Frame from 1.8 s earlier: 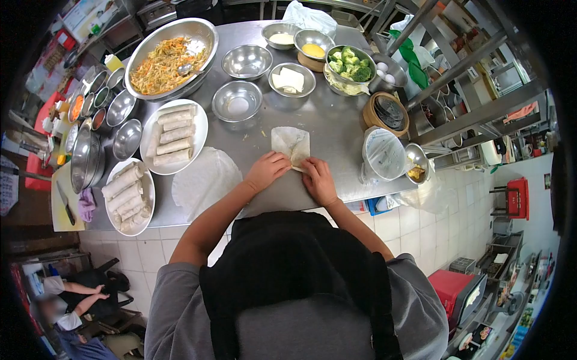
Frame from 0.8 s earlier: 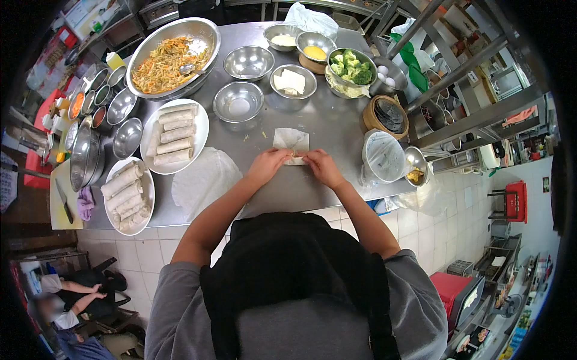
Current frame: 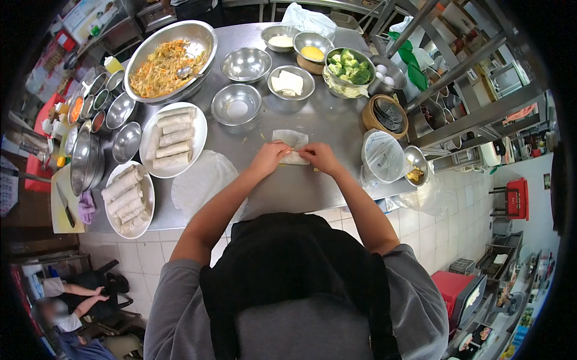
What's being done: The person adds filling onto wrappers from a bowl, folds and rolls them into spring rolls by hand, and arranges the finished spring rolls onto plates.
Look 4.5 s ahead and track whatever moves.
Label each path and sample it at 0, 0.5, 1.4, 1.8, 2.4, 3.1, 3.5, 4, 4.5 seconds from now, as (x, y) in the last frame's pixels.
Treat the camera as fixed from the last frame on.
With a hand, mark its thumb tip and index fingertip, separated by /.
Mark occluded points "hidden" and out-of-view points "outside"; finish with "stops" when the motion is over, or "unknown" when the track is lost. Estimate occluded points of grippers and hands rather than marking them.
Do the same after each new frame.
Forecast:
left hand: (290, 152)/(290, 150) (288, 164)/(293, 156) (294, 166)/(297, 152) (293, 165)/(295, 151) (274, 146)/(276, 140) (289, 166)/(290, 152) (290, 171)/(289, 148) (291, 169)/(286, 151) (288, 166)/(286, 151)

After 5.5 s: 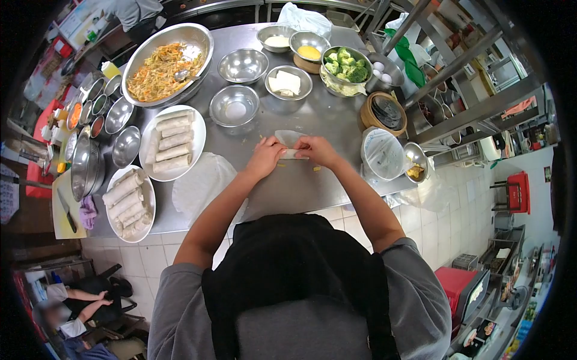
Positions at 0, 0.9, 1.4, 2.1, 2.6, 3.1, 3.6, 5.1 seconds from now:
left hand: (284, 152)/(283, 150) (287, 161)/(291, 146) (284, 160)/(285, 144) (278, 170)/(276, 154) (284, 170)/(284, 156) (277, 169)/(282, 154) stops
right hand: (296, 156)/(296, 150) (297, 161)/(293, 145) (298, 160)/(295, 145) (296, 168)/(291, 154) (300, 155)/(291, 149) (242, 112)/(234, 113) (280, 137)/(269, 142) (300, 151)/(284, 151)

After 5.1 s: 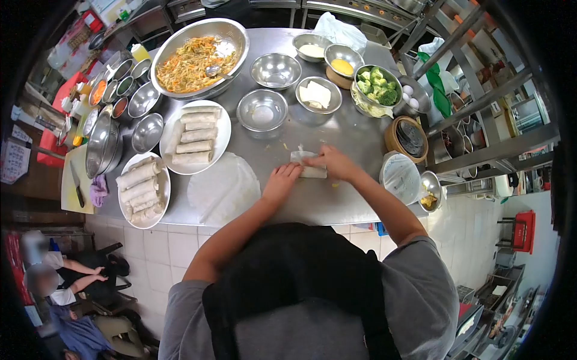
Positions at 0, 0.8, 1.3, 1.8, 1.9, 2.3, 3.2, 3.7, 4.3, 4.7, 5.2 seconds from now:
left hand: (295, 179)/(302, 168) (293, 179)/(301, 168) (294, 179)/(301, 168) (293, 180)/(301, 169) (295, 179)/(301, 169) (301, 182)/(303, 169) (309, 180)/(310, 164) (306, 179)/(310, 164) (304, 172)/(307, 160) stops
right hand: (321, 165)/(305, 163) (285, 115)/(271, 112) (321, 138)/(303, 133) (339, 164)/(316, 160) (334, 168)/(313, 163) (340, 176)/(330, 163) (320, 181)/(319, 168) (319, 176)/(315, 166) (317, 174)/(313, 163) (319, 175)/(314, 161) (318, 170)/(314, 158)

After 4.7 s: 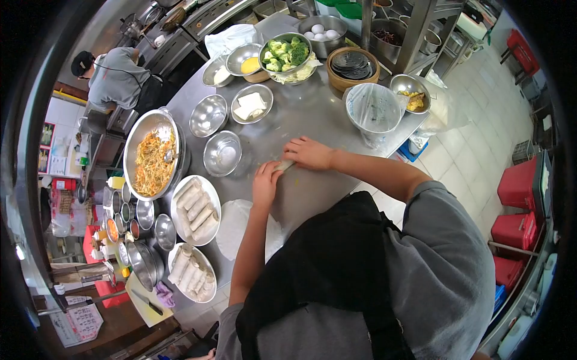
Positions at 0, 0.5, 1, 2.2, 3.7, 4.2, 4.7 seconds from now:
spring roll: (283, 166) (281, 164) (279, 161) (277, 155) (216, 201) (191, 205) (192, 204)
left hand: (281, 171)/(278, 163) (285, 172)/(277, 159) (283, 169)/(273, 155) (275, 164)/(270, 152) (212, 215)/(204, 206) (189, 218)/(179, 211) (187, 215)/(180, 210)
right hand: (298, 166)/(285, 160) (295, 163)/(284, 157) (293, 159)/(284, 154) (291, 151)/(283, 147) (221, 193)/(218, 187) (197, 202)/(197, 189) (199, 199)/(197, 190)

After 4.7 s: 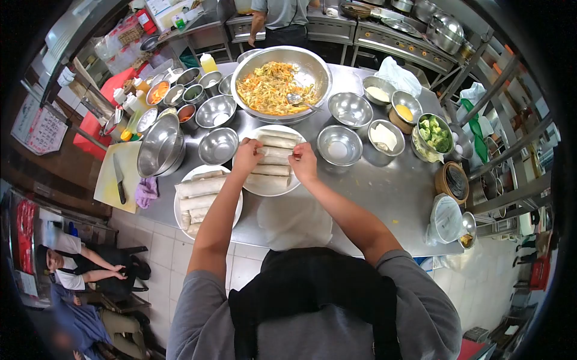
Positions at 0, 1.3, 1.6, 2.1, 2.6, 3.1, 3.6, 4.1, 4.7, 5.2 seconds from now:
round white wrapper: (295, 220) (308, 221) (361, 214) (378, 210) (392, 207) (369, 207) (363, 215) (362, 210) (367, 213) (401, 179)
left hand: (260, 155)/(260, 145) (278, 224)/(269, 219) (343, 204)/(329, 169) (369, 240)/(377, 223) (370, 187)/(370, 183) (347, 237)/(358, 231) (340, 237)/(341, 231) (343, 222)/(338, 210) (343, 238)/(355, 227) (377, 167)/(381, 158)
right hand: (289, 156)/(297, 148) (333, 210)/(331, 202) (388, 220)/(389, 198) (397, 226)/(399, 214) (421, 211)/(423, 202) (401, 220)/(402, 215) (389, 234)/(390, 231) (387, 225)/(388, 221) (368, 244)/(363, 235) (432, 186)/(430, 176)

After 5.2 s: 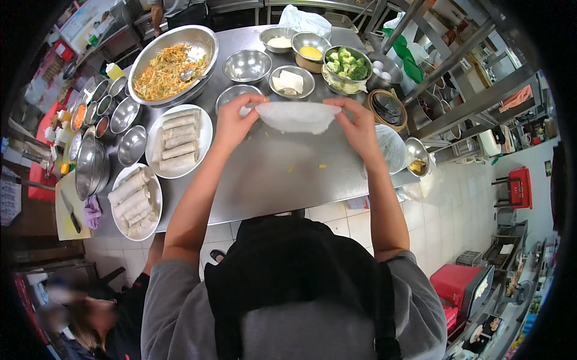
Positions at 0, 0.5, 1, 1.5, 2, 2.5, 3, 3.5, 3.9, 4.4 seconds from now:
round white wrapper: (296, 116) (283, 174) (282, 166) stops
metal spoon: (190, 76) (190, 76) (190, 76) (190, 76) (190, 76) (185, 75) (181, 49) (179, 54) (195, 50) hidden
left hand: (261, 111)/(263, 101) (259, 206)/(264, 200) (262, 183)/(253, 168) (258, 182)/(256, 169) (272, 190)/(276, 182) (224, 194)/(226, 189) (214, 195)/(208, 183) (216, 196)/(211, 184) stops
right hand: (335, 114)/(329, 103) (314, 202)/(310, 197) (308, 179)/(311, 174) (309, 183)/(310, 181) (296, 161)/(297, 155) (194, 77)/(195, 75) (190, 53)/(185, 53) (197, 52)/(193, 55) (203, 50)/(204, 52) (194, 66)/(197, 64)

